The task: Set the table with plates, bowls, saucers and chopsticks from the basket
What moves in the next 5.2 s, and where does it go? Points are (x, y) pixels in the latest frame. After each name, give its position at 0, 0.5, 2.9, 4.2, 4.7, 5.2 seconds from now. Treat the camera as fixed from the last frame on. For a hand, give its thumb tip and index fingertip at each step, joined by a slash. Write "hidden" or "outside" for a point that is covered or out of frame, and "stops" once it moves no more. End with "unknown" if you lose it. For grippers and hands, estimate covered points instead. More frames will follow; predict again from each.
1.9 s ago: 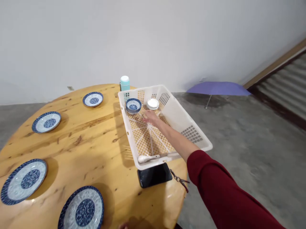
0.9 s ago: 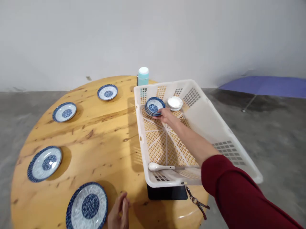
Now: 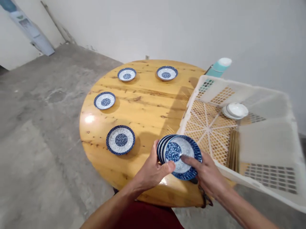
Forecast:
blue and white patterned bowl: (181, 156) (95, 215) (140, 95) (145, 94) (141, 90) (128, 139)
left hand: (173, 162)/(161, 139) (85, 223)/(96, 197) (138, 92)/(140, 93) (140, 87)/(143, 87) (133, 82)/(140, 82) unknown
right hand: (179, 156)/(178, 150) (103, 215)/(108, 204) (137, 97)/(142, 97) (147, 98)/(150, 98) (144, 99)/(144, 97) (125, 145)/(129, 145)

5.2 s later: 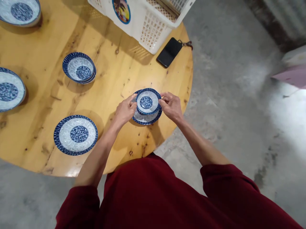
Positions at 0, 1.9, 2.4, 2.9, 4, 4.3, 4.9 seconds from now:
blue and white patterned bowl: (147, 102) (146, 112) stops
blue and white patterned bowl: (79, 67) (79, 67) (80, 72) (79, 104) (143, 200) outside (64, 201)
right hand: (159, 101)/(158, 99) (106, 76)/(110, 78) (85, 71)/(92, 72) (94, 102)/(101, 110) (153, 191)/(150, 182) (105, 225)/(105, 215) (84, 194)/(88, 190)

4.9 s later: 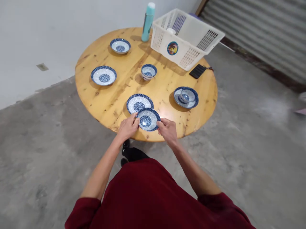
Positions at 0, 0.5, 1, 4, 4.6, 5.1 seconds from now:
blue and white patterned bowl: (148, 120) (143, 104) (142, 106) (139, 107) stops
blue and white patterned bowl: (149, 71) (149, 71) (149, 71) (119, 73) (106, 80) (106, 80)
left hand: (138, 119)/(138, 114) (135, 101)/(138, 104) (133, 100)/(136, 103) (109, 67)/(110, 71) (96, 74)/(99, 77) (98, 76)/(99, 77)
right hand: (157, 122)/(156, 125) (150, 107)/(151, 109) (148, 107)/(149, 112) (121, 73)/(122, 74) (108, 79)/(111, 79) (106, 79)/(110, 80)

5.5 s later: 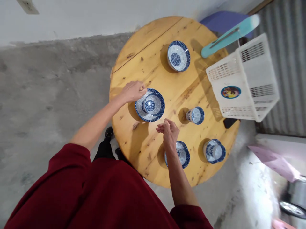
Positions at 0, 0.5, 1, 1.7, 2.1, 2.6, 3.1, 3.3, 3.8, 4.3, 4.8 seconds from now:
blue and white patterned bowl: (196, 115) (196, 115) (196, 115) (196, 115) (196, 115) (196, 115) (196, 115) (196, 115) (196, 115) (188, 86) (179, 53)
left hand: (145, 91)/(144, 93) (120, 121)/(122, 122) (122, 160)/(122, 155) (78, 134)/(84, 129) (37, 99)/(46, 100) (95, 64)/(97, 71) (133, 45)/(129, 53) (149, 51)/(143, 57) (157, 38)/(151, 48) (181, 27)/(178, 37) (185, 38)/(182, 45)
right hand: (165, 120)/(164, 119) (151, 153)/(149, 149) (153, 181)/(150, 173) (126, 161)/(124, 154) (87, 132)/(85, 127) (100, 94)/(99, 93) (147, 64)/(144, 63) (182, 83)/(179, 84) (194, 109)/(192, 107) unknown

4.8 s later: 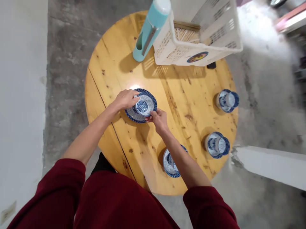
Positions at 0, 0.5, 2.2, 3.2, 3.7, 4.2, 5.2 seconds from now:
blue and white patterned bowl: (144, 105) (143, 106) (152, 97) stops
left hand: (138, 99)/(138, 99) (136, 100)/(138, 99) (153, 161)/(146, 148) (238, 213)/(234, 210) (252, 191)/(247, 190) (280, 170)/(273, 168) (280, 113)/(274, 112)
right hand: (149, 111)/(150, 113) (146, 112)/(150, 114) (168, 196)/(161, 185) unknown

